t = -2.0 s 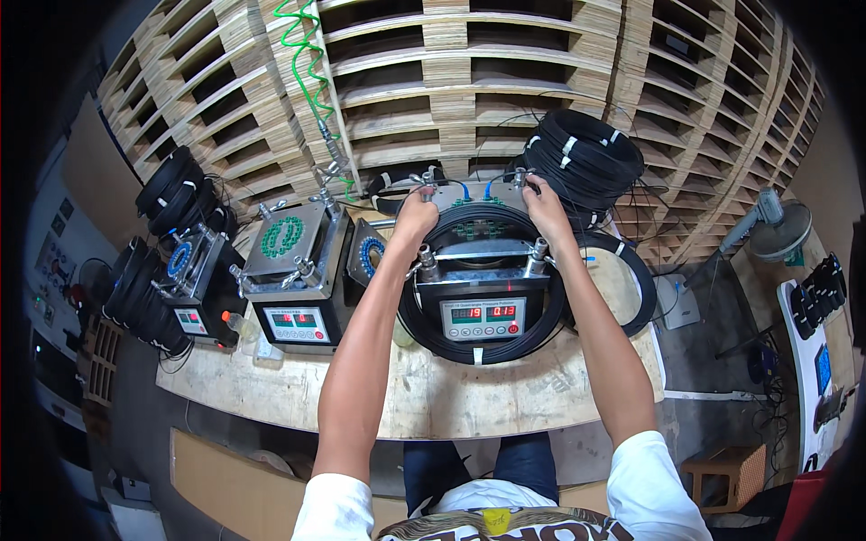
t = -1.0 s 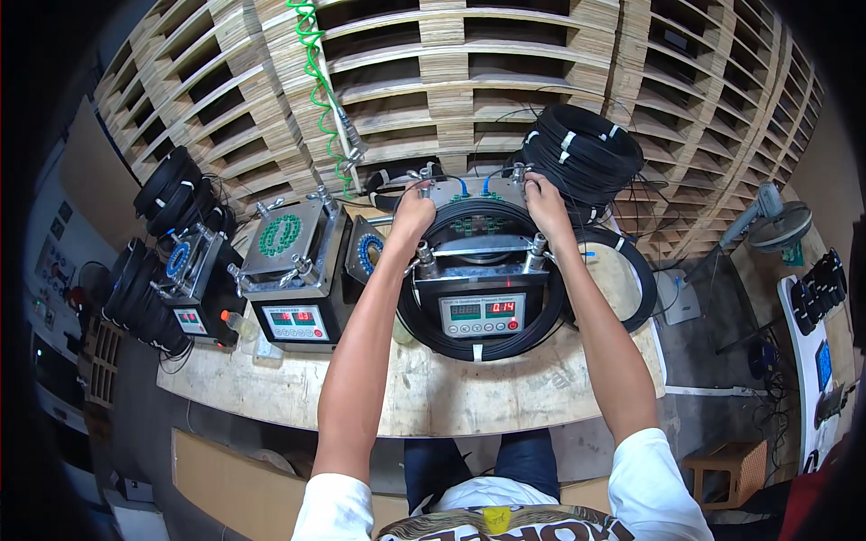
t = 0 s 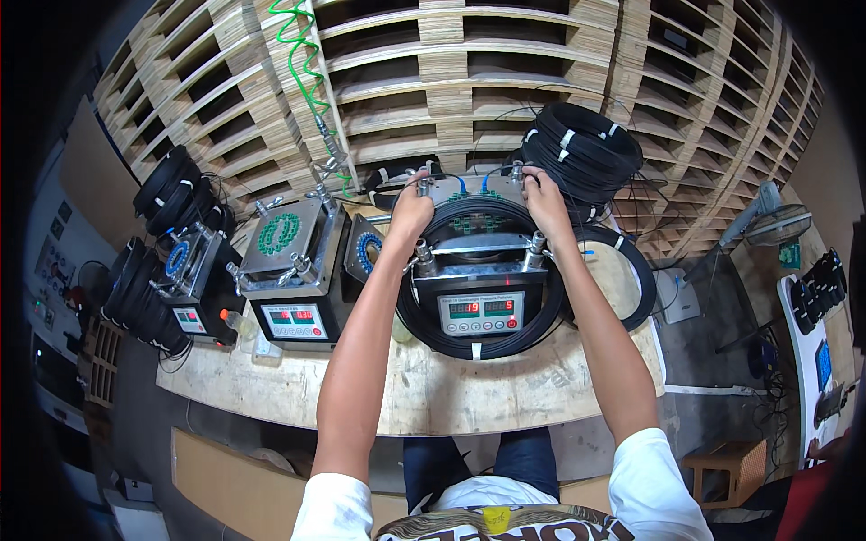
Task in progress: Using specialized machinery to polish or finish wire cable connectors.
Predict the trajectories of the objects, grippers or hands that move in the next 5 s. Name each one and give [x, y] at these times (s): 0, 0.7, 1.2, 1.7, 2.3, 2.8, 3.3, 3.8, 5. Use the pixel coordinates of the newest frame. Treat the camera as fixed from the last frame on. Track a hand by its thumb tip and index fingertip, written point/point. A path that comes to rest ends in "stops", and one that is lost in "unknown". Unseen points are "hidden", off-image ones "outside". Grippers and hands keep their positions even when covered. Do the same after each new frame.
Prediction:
left hand: [428, 202]/[432, 173] [426, 199]/[414, 173] [427, 199]/[418, 172] [428, 198]/[420, 168] [426, 196]/[415, 176] [427, 197]/[421, 183] stops

